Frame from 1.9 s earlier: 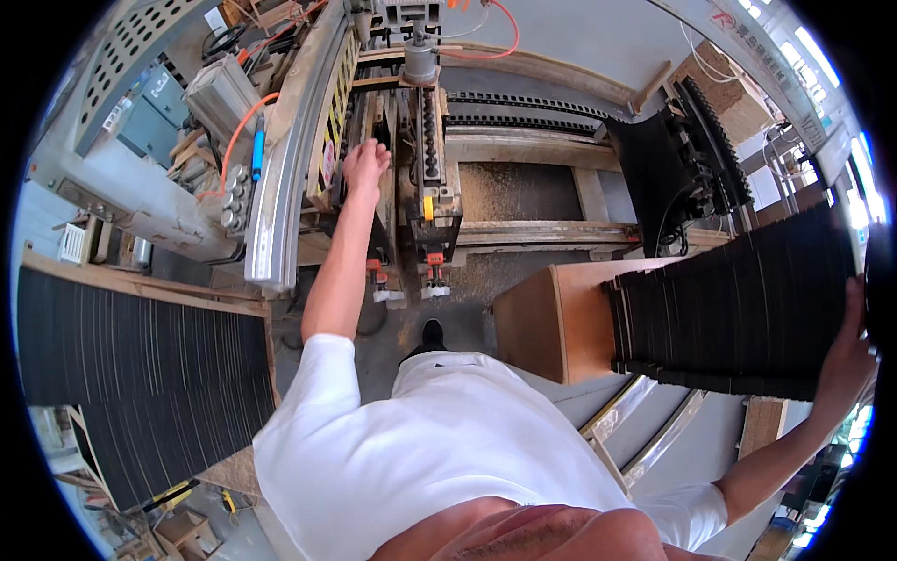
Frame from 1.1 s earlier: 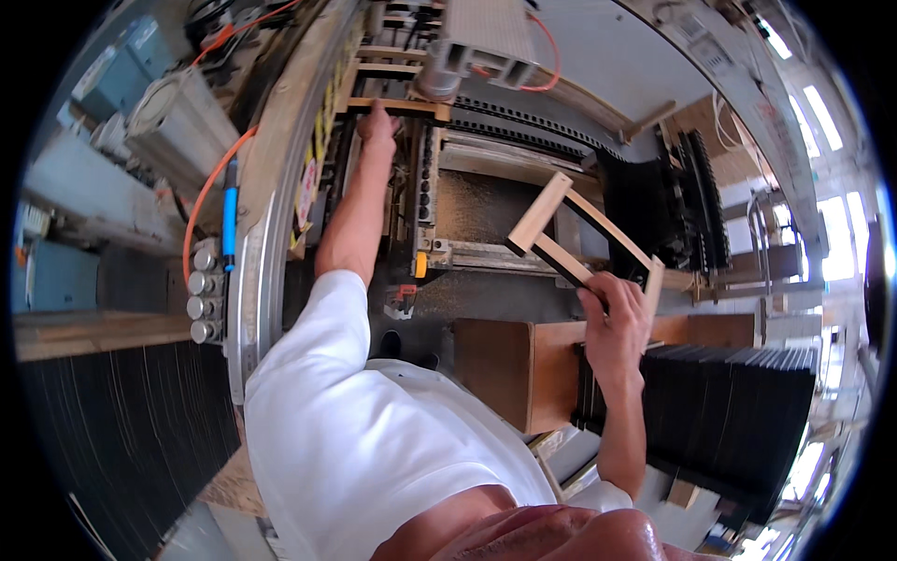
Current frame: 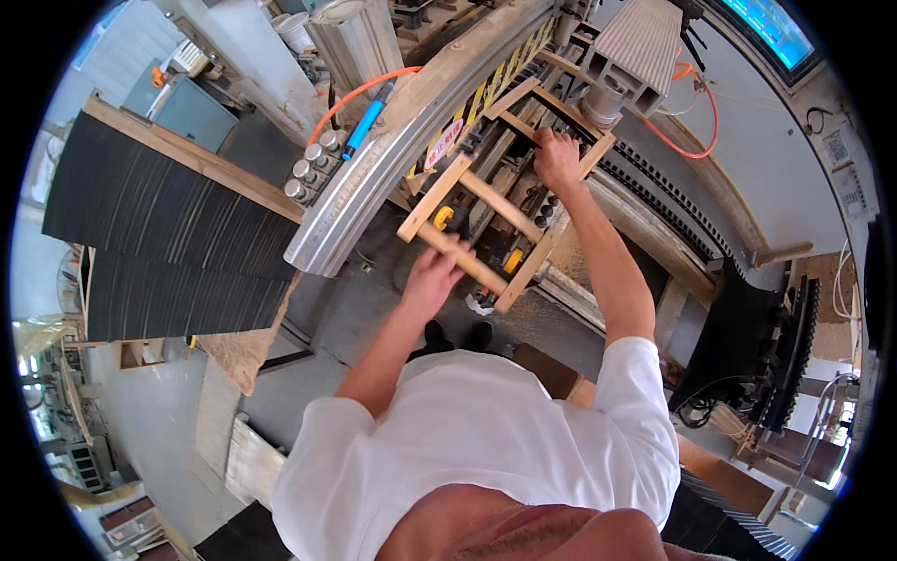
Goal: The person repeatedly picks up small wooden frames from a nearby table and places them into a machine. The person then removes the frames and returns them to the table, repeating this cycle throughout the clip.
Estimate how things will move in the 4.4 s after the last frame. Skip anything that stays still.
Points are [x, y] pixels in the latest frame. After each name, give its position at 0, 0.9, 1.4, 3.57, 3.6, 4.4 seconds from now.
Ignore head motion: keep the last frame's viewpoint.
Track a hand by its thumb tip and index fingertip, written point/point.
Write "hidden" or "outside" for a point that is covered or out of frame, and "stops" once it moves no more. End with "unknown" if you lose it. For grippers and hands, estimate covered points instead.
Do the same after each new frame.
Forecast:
small wooden frame with black edges: [476, 231] [374, 300] [390, 296] [386, 310] [382, 309] [105, 340]
small wooden frame with black edges: [549, 126] [567, 85] [565, 83] [560, 81] stops
left hand: [452, 255]/[458, 237] [365, 319]/[365, 308] [376, 313]/[377, 304] [383, 317]/[381, 314] [380, 317]/[378, 313] [92, 386]/[93, 367]
right hand: [546, 151]/[542, 139] [545, 104]/[543, 86] [545, 96]/[541, 90] [548, 96]/[542, 91] [549, 96]/[543, 90] [534, 77]/[541, 55]

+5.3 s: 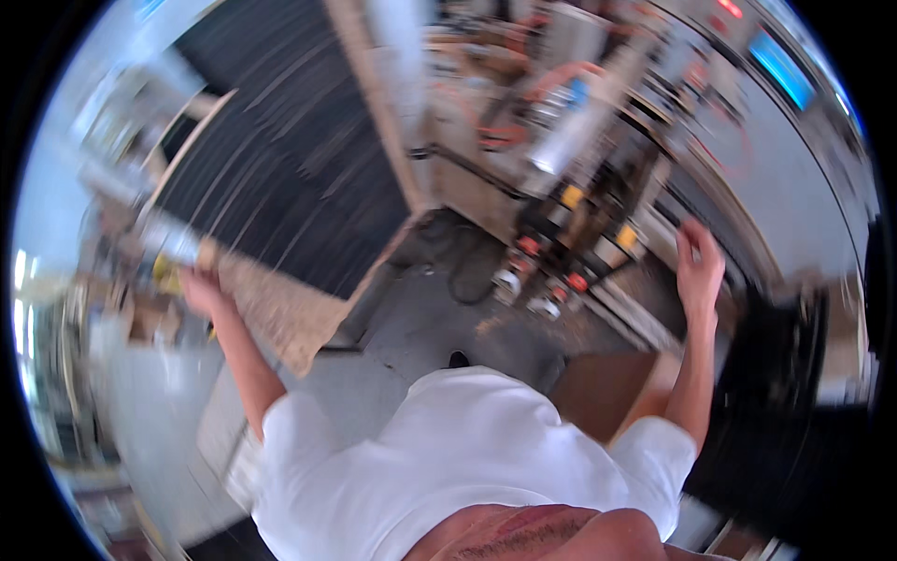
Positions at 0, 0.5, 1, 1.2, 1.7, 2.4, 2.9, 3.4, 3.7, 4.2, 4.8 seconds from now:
small wooden frame with black edges: [649, 119] [649, 119] [649, 119] [649, 119] [632, 117] [633, 157] [611, 181] [550, 252] [521, 262] [512, 271] [525, 273]
small wooden frame with black edges: hidden hidden hidden hidden [779, 321] [684, 185] [636, 163] [628, 140] [638, 126] [632, 112] [633, 112]
left hand: [187, 269]/[190, 260] [496, 306]/[497, 316] [600, 197]/[602, 200] [625, 159]/[625, 165] [621, 113]/[621, 130] [616, 180]/[620, 178] [600, 191]/[601, 187] [518, 274]/[523, 269] [493, 278]/[496, 275] [492, 288]/[493, 286] [509, 282]/[510, 281]

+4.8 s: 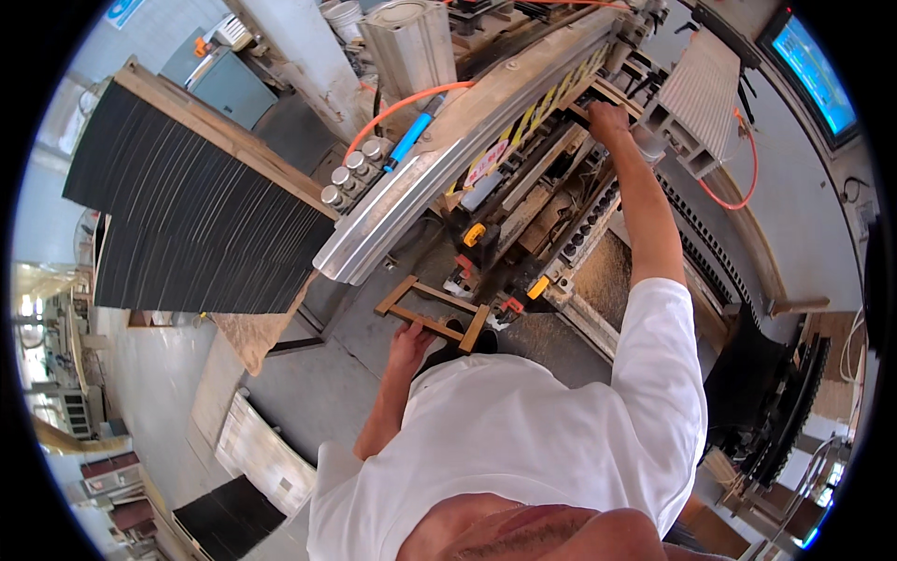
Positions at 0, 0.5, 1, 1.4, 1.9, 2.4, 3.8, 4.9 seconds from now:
small wooden frame with black edges: [432, 313] [402, 315] [209, 349] [74, 291] [88, 263] stops
small wooden frame with black edges: [605, 107] [603, 109] [610, 112] [594, 118] [594, 118] [594, 118] [593, 111] [538, 218]
small wooden frame with black edges: hidden hidden hidden hidden hidden hidden [711, 469] [583, 176]
left hand: [418, 319]/[424, 315] [400, 328]/[401, 323] [222, 385]/[219, 364] [69, 311]/[73, 297] [90, 262]/[103, 251] [320, 345]/[325, 347] [589, 113]/[589, 128] [515, 223]/[523, 217]
right hand: [601, 120]/[598, 116] [592, 120]/[588, 112] [594, 116]/[597, 107] [526, 165]/[528, 155] [497, 298]/[503, 289] outside [650, 522]/[672, 518] [570, 203]/[571, 187]

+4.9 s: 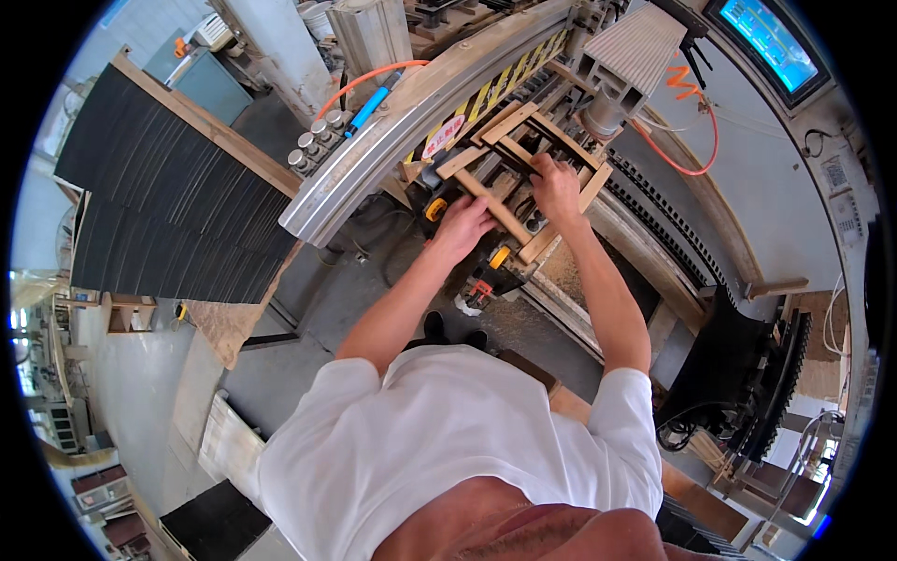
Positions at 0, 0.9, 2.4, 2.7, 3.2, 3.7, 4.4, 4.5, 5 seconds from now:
small wooden frame with black edges: [502, 189] [363, 276] [374, 290] [336, 290] [70, 347] [67, 231] stops
small wooden frame with black edges: [547, 151] [566, 110] [561, 91] [563, 92] [564, 91] [571, 104] stops
left hand: [481, 198]/[489, 193] [348, 291]/[356, 284] [369, 300]/[371, 297] [332, 304]/[335, 299] [78, 342]/[82, 324] [69, 224]/[81, 225] [243, 337]/[236, 337] [300, 338]/[298, 338] [431, 268]/[436, 274]
right hand: [536, 179]/[536, 163] [553, 124]/[552, 115] [554, 104]/[551, 97] [559, 105]/[558, 97] [546, 91]/[548, 80] [485, 212]/[487, 202] [630, 452]/[652, 447] [662, 525]/[690, 529] unknown

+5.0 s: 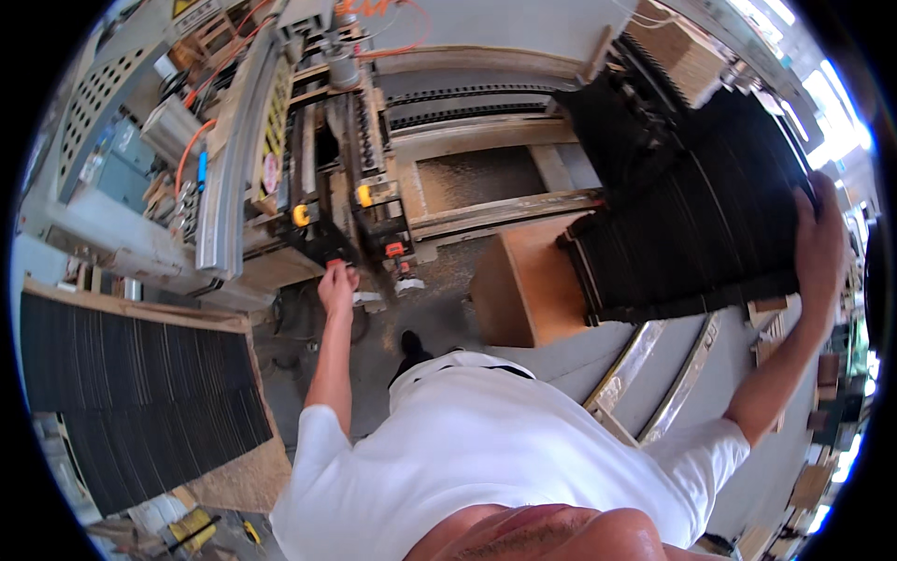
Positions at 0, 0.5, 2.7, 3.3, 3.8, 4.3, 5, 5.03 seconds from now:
small wooden frame with black edges: [317, 84] [317, 84] [312, 274] [317, 302] [329, 294] [336, 293] [229, 378] [212, 397]
small wooden frame with black edges: [796, 147] [704, 97] [320, 100] [318, 85] [315, 84] [312, 88] [322, 80] [320, 80]
left hand: [341, 263]/[349, 264] [325, 123]/[334, 127] [306, 306]/[309, 297] [312, 327]/[314, 325] [326, 314]/[329, 312] [331, 308]/[336, 307] [242, 405]/[238, 397] [225, 430]/[220, 421]
right hand: [804, 191]/[812, 175] [716, 163]/[714, 128] [328, 114]/[318, 109] [323, 94]/[318, 94] [320, 96]/[316, 95] [316, 99]/[312, 98] [317, 92]/[315, 89] [316, 92]/[314, 88]

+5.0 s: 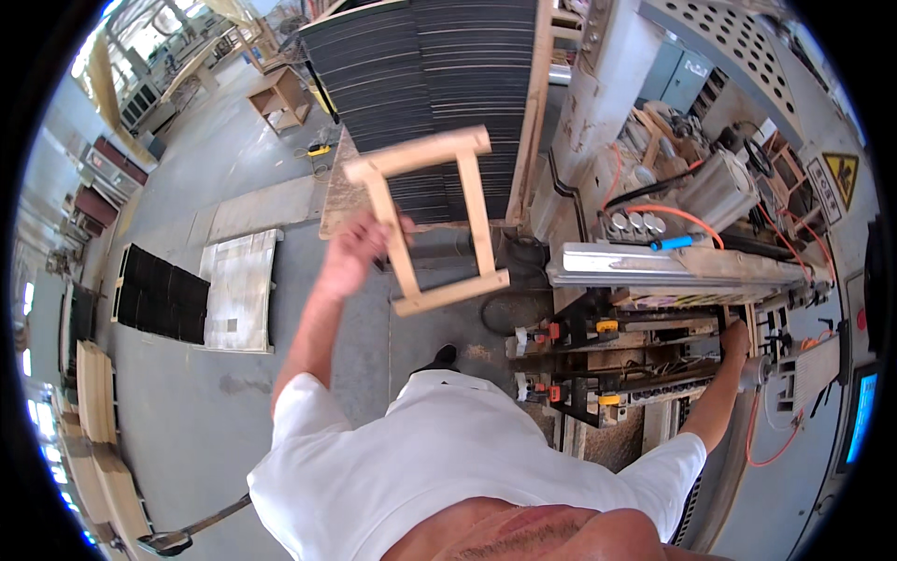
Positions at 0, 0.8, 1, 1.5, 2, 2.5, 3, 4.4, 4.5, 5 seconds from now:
small wooden frame with black edges: [428, 219] outside [367, 1] outside outside outside outside outside outside hidden
small wooden frame with black edges: [740, 334] [735, 335] [735, 335] [735, 335] [735, 335] [735, 335] [735, 335] [651, 366] [636, 371] [553, 351]
small wooden frame with black edges: hidden hidden hidden hidden hidden hidden hidden [689, 356] [696, 353] [705, 342]
left hand: [392, 229]/[402, 220] outside [280, 15]/[308, 7] [321, 13]/[316, 6] [305, 71]/[320, 55] [637, 356]/[636, 366] [722, 329]/[709, 336] [628, 358]/[633, 356] [603, 359]/[611, 355] [511, 345]/[524, 339]
right hand: [730, 327]/[734, 324] [645, 366]/[651, 362] [625, 384]/[629, 381] [594, 419]/[597, 417] [564, 506]/[574, 508] unknown

